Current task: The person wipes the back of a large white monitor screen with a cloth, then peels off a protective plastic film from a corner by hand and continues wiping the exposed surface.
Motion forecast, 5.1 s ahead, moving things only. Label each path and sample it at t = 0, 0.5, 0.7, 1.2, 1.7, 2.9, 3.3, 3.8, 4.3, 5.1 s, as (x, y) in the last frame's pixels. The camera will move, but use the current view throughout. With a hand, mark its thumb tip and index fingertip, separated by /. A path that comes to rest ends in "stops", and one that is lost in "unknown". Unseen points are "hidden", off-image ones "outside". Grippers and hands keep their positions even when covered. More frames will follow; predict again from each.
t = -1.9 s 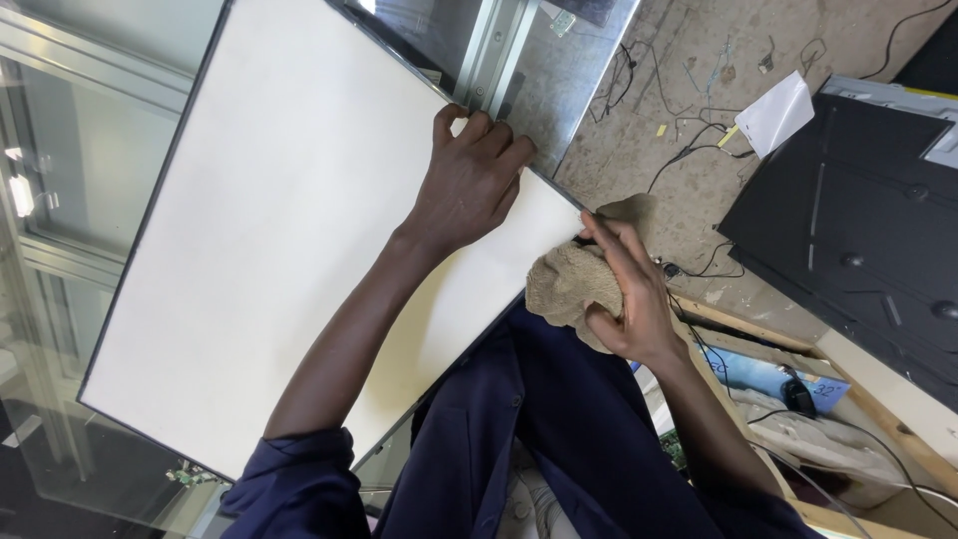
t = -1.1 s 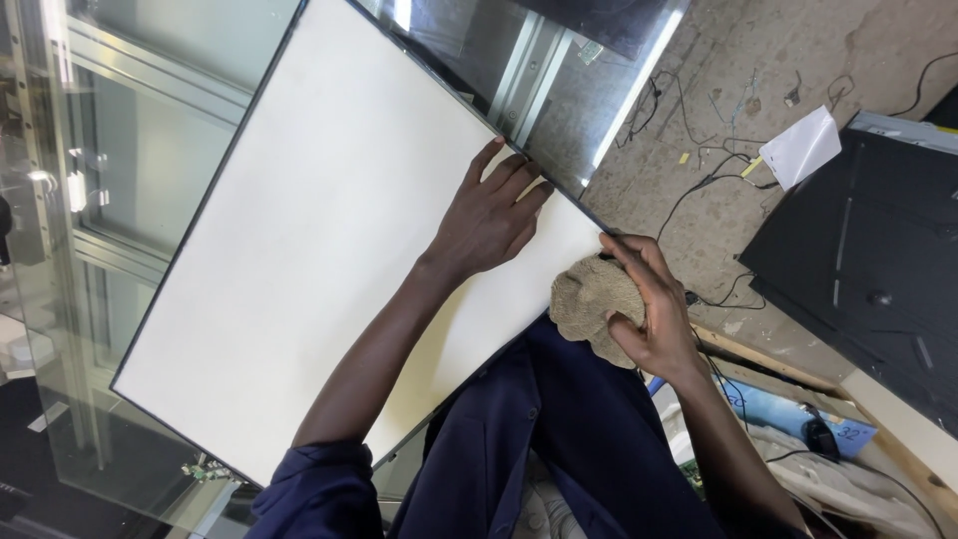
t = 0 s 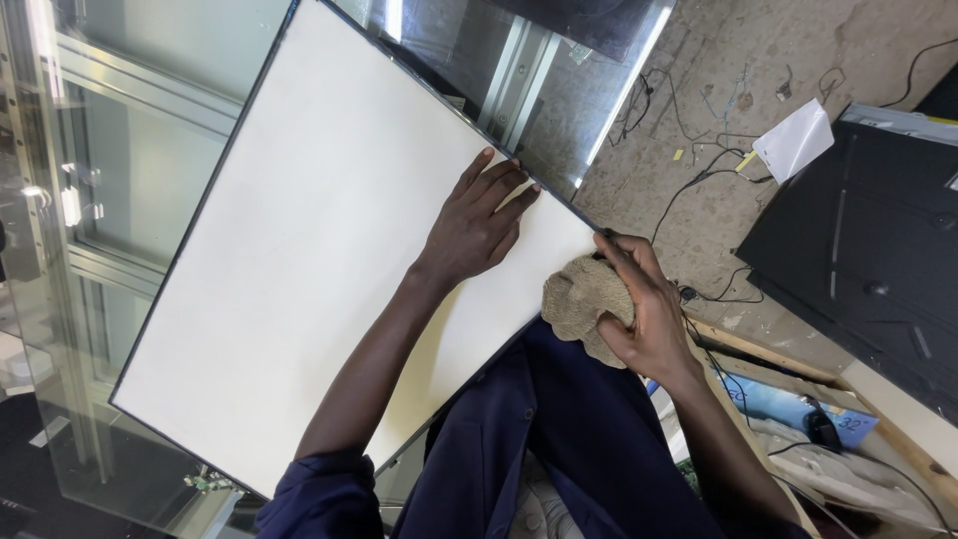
left hand: (519, 210)/(541, 192) (517, 214)/(541, 193) (518, 215)/(544, 195) (522, 221)/(543, 192) (528, 233)/(542, 189) (512, 222)/(539, 194) stops
right hand: (611, 315)/(598, 237) (613, 317)/(598, 239) (613, 317)/(598, 240) (615, 318)/(600, 238) (613, 314)/(602, 234) (605, 315)/(595, 229) (602, 309)/(587, 227) (605, 308)/(583, 224) (594, 305)/(580, 214) (600, 315)/(577, 228)

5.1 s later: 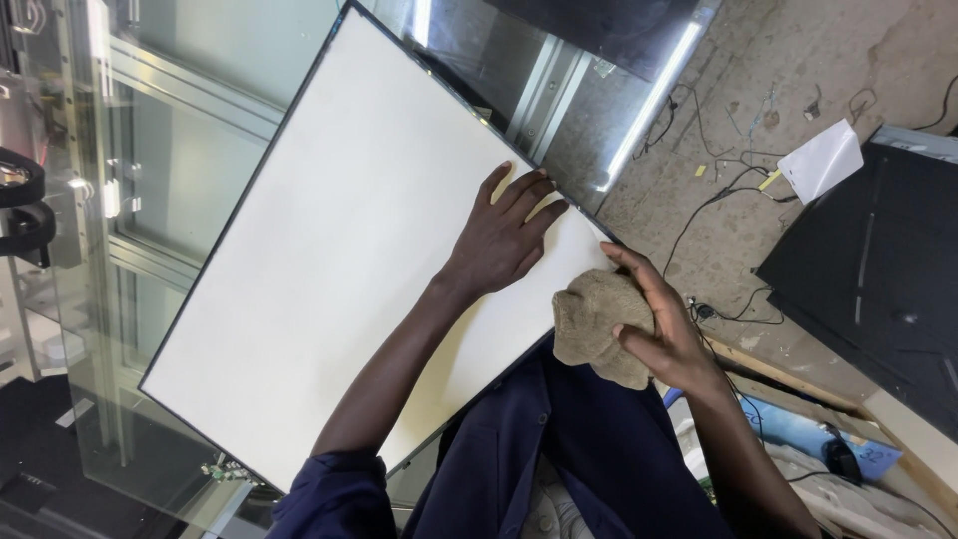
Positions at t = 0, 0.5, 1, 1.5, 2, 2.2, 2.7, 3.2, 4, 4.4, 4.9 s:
brown cloth: (600, 325) (597, 323) (597, 316) (592, 315) (592, 314) (592, 314) (591, 312) (596, 310) (614, 326) (620, 330) (623, 330)
left hand: (536, 229)/(563, 204) (481, 193)/(503, 155) (527, 227)/(561, 205) (531, 225)/(569, 200) (540, 231)/(575, 209) (538, 231)/(578, 209) (542, 237)/(584, 215) (544, 240)/(586, 214) (552, 235)/(583, 218) (566, 251)/(597, 232) (574, 263)/(608, 242)
right hand: (622, 331)/(603, 244) (615, 323)/(589, 244) (612, 324)/(590, 244) (607, 320)/(591, 241) (606, 317)/(589, 242) (602, 320)/(585, 244) (601, 315)/(586, 243) (606, 311)/(595, 244) (632, 340)/(637, 264) (639, 340)/(642, 269) (640, 341)/(643, 270)

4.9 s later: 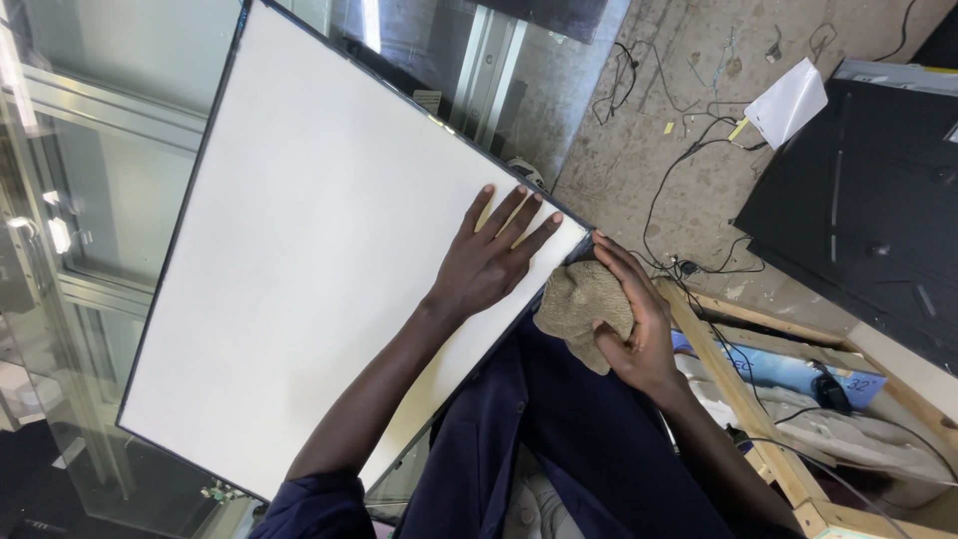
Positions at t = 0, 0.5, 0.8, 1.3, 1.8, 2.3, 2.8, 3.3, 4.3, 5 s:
brown cloth: (581, 311) (575, 314) (577, 316) (611, 298) (540, 323) (625, 395) (297, 420) (420, 202) (295, 450) (302, 530)
large white monitor panel with black frame: (329, 264) (329, 264) (329, 264) (329, 264) (329, 264) (329, 264) (329, 264) (329, 264) (324, 319) (342, 282)
left hand: (530, 246)/(560, 221) (536, 262)/(555, 213) (542, 276)/(575, 234) (557, 306)/(564, 258) (491, 371)/(491, 343) (425, 455)/(407, 442) outside/(282, 535) outside outside (307, 514)/(311, 493)
right hand: (600, 320)/(593, 248) (593, 322)/(595, 249) (597, 327)/(593, 251) (640, 302)/(630, 233) (527, 370)/(551, 306) (609, 418)/(638, 382) (324, 519)/(265, 510) (422, 262)/(383, 236) (325, 509)/(258, 471) outside

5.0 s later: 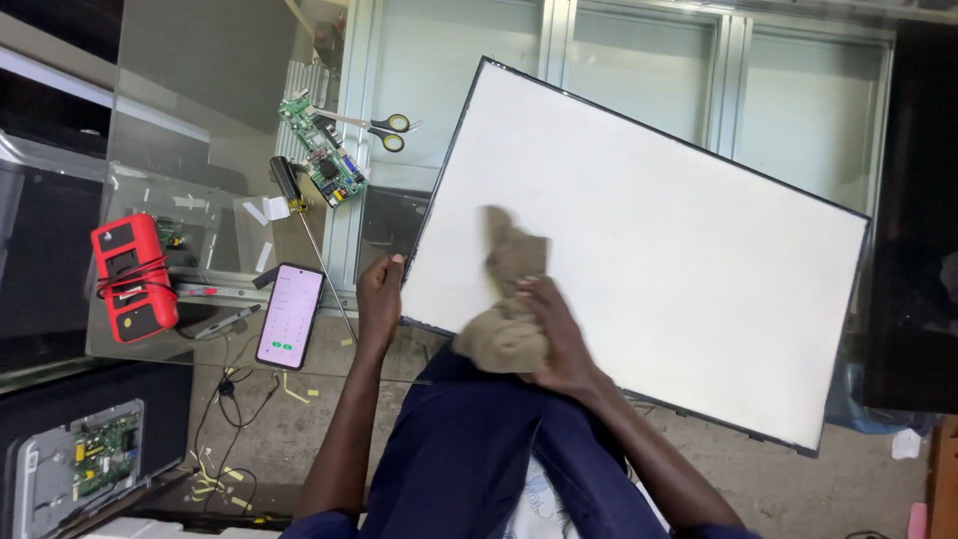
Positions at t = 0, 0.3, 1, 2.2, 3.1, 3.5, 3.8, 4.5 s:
brown cloth: (506, 299) (465, 186) (735, 198) (590, 295) (584, 285) stops
large white monitor panel with black frame: (632, 262) (627, 260) (628, 256) (655, 258) (687, 204) stops
left hand: (389, 264)/(403, 260) (390, 269)/(405, 265) (391, 258)/(413, 259) (562, 184)/(565, 165) (594, 134)/(609, 115) (585, 128)/(599, 113) (562, 116)/(572, 103) (525, 91)/(545, 76)
right hand: (528, 376)/(529, 296) (468, 224)/(470, 157) (717, 217)/(762, 183) (601, 358)/(612, 289) (699, 161)/(692, 145) (702, 158)/(694, 146) (732, 168)/(724, 155) (842, 198)/(836, 180)

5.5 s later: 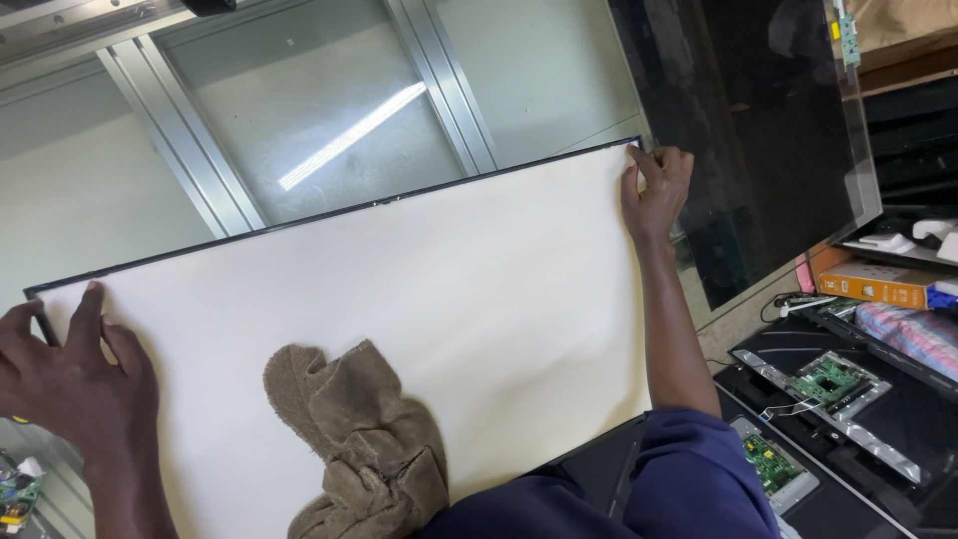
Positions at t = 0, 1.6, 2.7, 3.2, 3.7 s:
brown cloth: (368, 446) (141, 424) (466, 425) (433, 421) (400, 417)
large white monitor panel with black frame: (389, 367) (392, 413) (400, 365) (354, 324) (366, 335)
left hand: (93, 325)/(96, 287) outside (168, 462)/(202, 466) (133, 462)/(185, 456) outside/(52, 337)
right hand: (637, 160)/(630, 144) (110, 461)/(25, 443) (444, 424)/(446, 440) unknown

